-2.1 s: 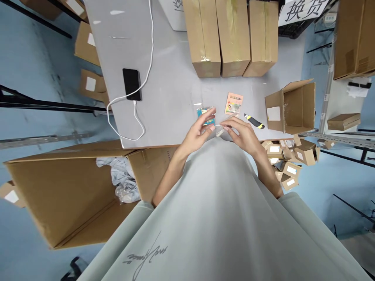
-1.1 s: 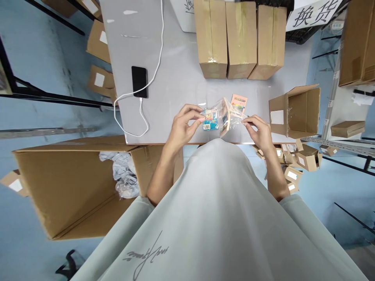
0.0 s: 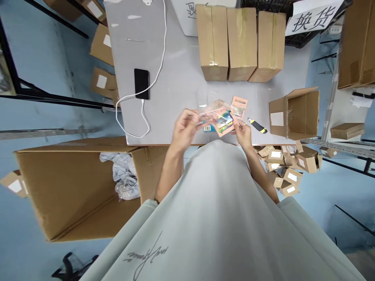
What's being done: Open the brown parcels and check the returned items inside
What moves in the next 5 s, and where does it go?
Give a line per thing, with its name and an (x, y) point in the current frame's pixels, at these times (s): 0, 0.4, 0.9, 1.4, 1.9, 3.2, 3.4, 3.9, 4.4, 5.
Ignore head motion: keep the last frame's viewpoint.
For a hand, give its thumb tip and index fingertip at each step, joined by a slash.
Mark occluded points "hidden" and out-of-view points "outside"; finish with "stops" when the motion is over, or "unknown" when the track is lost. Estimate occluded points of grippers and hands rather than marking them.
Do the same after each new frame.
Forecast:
pink booklet: (223, 122) (216, 129) (222, 130) (223, 136) (229, 138) (236, 138) (235, 140) (246, 139) (258, 137) (264, 116)
clear plastic bag: (216, 116) (206, 120) (210, 123) (212, 112) (220, 118) (234, 125) (237, 126) (256, 127) (278, 124) (299, 123)
left hand: (199, 118)/(198, 121) (191, 116)/(187, 108) (190, 125)/(186, 126) (199, 125)/(196, 117) (200, 119)/(197, 116) (212, 131)/(221, 127) (218, 131)/(223, 129) (232, 131)/(234, 137) (259, 129)/(251, 128) (263, 122)/(252, 122)
right hand: (232, 121)/(230, 124) (222, 128)/(223, 133) (230, 129)/(232, 134) (235, 133)/(235, 137) (243, 134)/(242, 139) (252, 133)/(249, 139) (253, 134)/(247, 138) (267, 133)/(257, 138) (284, 135)/(269, 137) (298, 140)/(285, 143)

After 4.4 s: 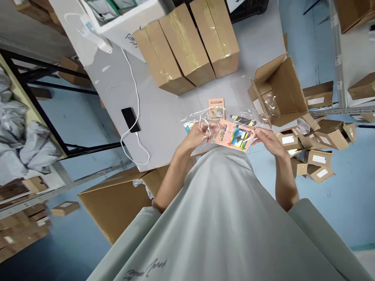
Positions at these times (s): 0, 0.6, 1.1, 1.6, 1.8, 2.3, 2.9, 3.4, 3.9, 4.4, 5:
pink booklet: (235, 136) (234, 111) (207, 94) (215, 102) (212, 102) stops
clear plastic bag: (224, 126) (251, 115) (298, 97) (280, 91) (280, 79) (275, 86) (270, 81) stops
small book with yellow front and blue back: (190, 126) (190, 126) (190, 126) (190, 126) (190, 126) (195, 129) (195, 131) (176, 139) (187, 138) (192, 139) (191, 136)
clear plastic bag: (189, 125) (189, 125) (189, 125) (189, 125) (189, 125) (192, 124) (192, 127) (172, 135) (178, 135) (186, 138) (178, 139)
left hand: (222, 132)/(219, 131) (223, 124)/(217, 125) (202, 106)/(195, 110) (222, 100)/(215, 95) (272, 106)/(277, 96) (200, 130)/(197, 123) (196, 136)/(194, 134) (165, 146)/(176, 139) (163, 140)/(173, 137) (178, 137)/(181, 137) (164, 151)/(164, 154)
right hand: (254, 130)/(246, 133) (277, 128)/(268, 134) (317, 127)/(317, 121) (293, 112)/(286, 103) (273, 106)/(268, 105) (275, 102)/(276, 97) (199, 134)/(199, 133) (177, 148)/(187, 141) (189, 147)/(198, 140) (192, 150)/(201, 142) (198, 141)/(205, 135)

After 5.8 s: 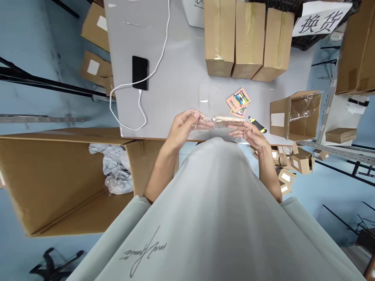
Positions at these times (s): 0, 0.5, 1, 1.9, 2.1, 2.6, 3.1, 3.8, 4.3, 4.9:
small book with yellow front and blue back: (229, 120) (227, 123) (222, 127) (222, 106) (218, 102) (222, 97) (222, 100) (226, 107) (227, 107) (218, 108)
clear plastic bag: (218, 120) (214, 121) (217, 125) (232, 102) (228, 98) (225, 93) (226, 97) (233, 103) (235, 105) (227, 106)
left hand: (200, 112)/(204, 120) (203, 115)/(208, 120) (220, 129)/(217, 134) (222, 128)/(216, 115) (219, 123)/(211, 111) (226, 126)/(214, 106) (227, 129)/(215, 110) (220, 132)/(214, 113) (218, 133)/(212, 112) (210, 130)/(203, 110)
right hand: (242, 129)/(231, 125) (237, 118)/(240, 131) (222, 132)/(219, 111) (235, 114)/(233, 110) (251, 113)/(258, 102) (209, 123)/(215, 117) (213, 124)/(213, 119) (218, 129)/(215, 126) (217, 131)/(212, 125) (253, 120)/(262, 106)

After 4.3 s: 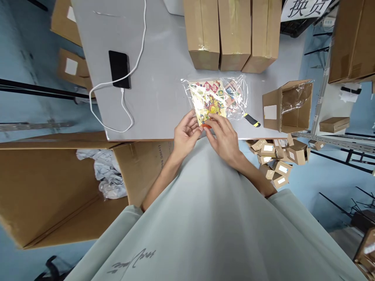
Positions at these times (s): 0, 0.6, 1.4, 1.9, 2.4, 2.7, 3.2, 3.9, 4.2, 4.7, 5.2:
small book with yellow front and blue back: (209, 101) (201, 102) (200, 105) (199, 108) (199, 109) (195, 105) (201, 112) (207, 112) (215, 132) (211, 116) (209, 120)
clear plastic bag: (217, 98) (211, 98) (211, 103) (211, 111) (214, 117) (211, 115) (207, 122) (209, 123) (213, 129) (211, 116) (209, 121)
left hand: (205, 130)/(199, 108) (197, 128)/(189, 106) (194, 130)/(185, 106) (198, 130)/(194, 115) (203, 129)/(198, 114) (200, 130)/(193, 112) (206, 133)/(199, 107) (205, 125)/(200, 104) (219, 128)/(211, 121) (192, 112)/(190, 114) (198, 126)/(198, 121)
right hand: (205, 128)/(200, 122) (242, 114)/(250, 99) (232, 119)/(236, 120) (221, 125)/(225, 126) (221, 124)/(220, 115) (218, 130)/(216, 127) (209, 132)/(211, 133) (213, 131)/(217, 133) (213, 121)/(216, 127) (225, 107)/(229, 114) (218, 117)/(218, 118)

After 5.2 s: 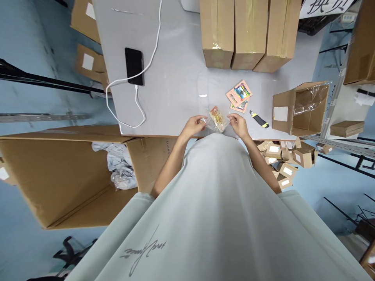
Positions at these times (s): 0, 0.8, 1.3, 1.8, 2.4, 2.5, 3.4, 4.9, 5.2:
small book with yellow front and blue back: (218, 119) (222, 117) (221, 116) (207, 111) (213, 108) (216, 108) (204, 107) (234, 104) (235, 104)
clear plastic bag: (218, 120) (224, 121) (223, 125) (230, 124) (240, 121) (244, 121) (233, 120) (219, 105) (237, 106)
left hand: (207, 125)/(207, 120) (216, 121)/(213, 120) (218, 120)/(213, 119) (202, 118)/(198, 118) (204, 116)/(201, 115) (205, 115)/(202, 114) (194, 116)/(193, 113) (202, 102)/(202, 103) (210, 99)/(211, 94)
right hand: (227, 116)/(227, 118) (241, 113)/(241, 116) (228, 114)/(229, 108) (251, 115)/(253, 117) (262, 108)/(267, 104) (272, 106)/(273, 105) (248, 108)/(245, 115) (240, 109)/(241, 109) (246, 111)/(234, 117)

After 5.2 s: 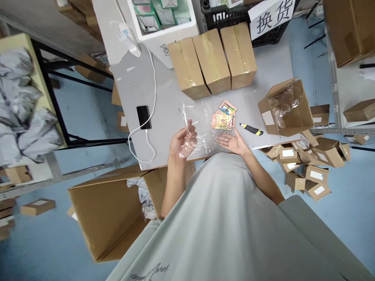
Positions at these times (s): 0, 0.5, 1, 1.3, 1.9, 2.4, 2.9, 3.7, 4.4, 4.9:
small book with yellow front and blue back: (222, 122) (222, 122) (222, 122) (222, 122) (222, 121) (211, 130) (190, 126) (192, 131) (189, 135) (191, 131)
clear plastic bag: (198, 129) (305, 103) (315, 94) (290, 106) (293, 111) stops
left hand: (189, 126)/(190, 122) (254, 106)/(246, 107) (282, 108)/(286, 102) (269, 105)/(276, 97) (216, 124)/(213, 120) (206, 136)/(206, 132) (187, 138)/(192, 136) (192, 141)/(190, 131) (186, 145)/(197, 136) (180, 140)/(191, 133)
right hand: (231, 124)/(221, 133) (268, 124)/(261, 117) (282, 116)/(280, 102) (274, 122)/(271, 119) (230, 128)/(229, 124) (222, 130)/(223, 127) (201, 129)/(204, 128) (199, 138)/(203, 132) (181, 158)/(194, 137) (202, 132)/(199, 125)

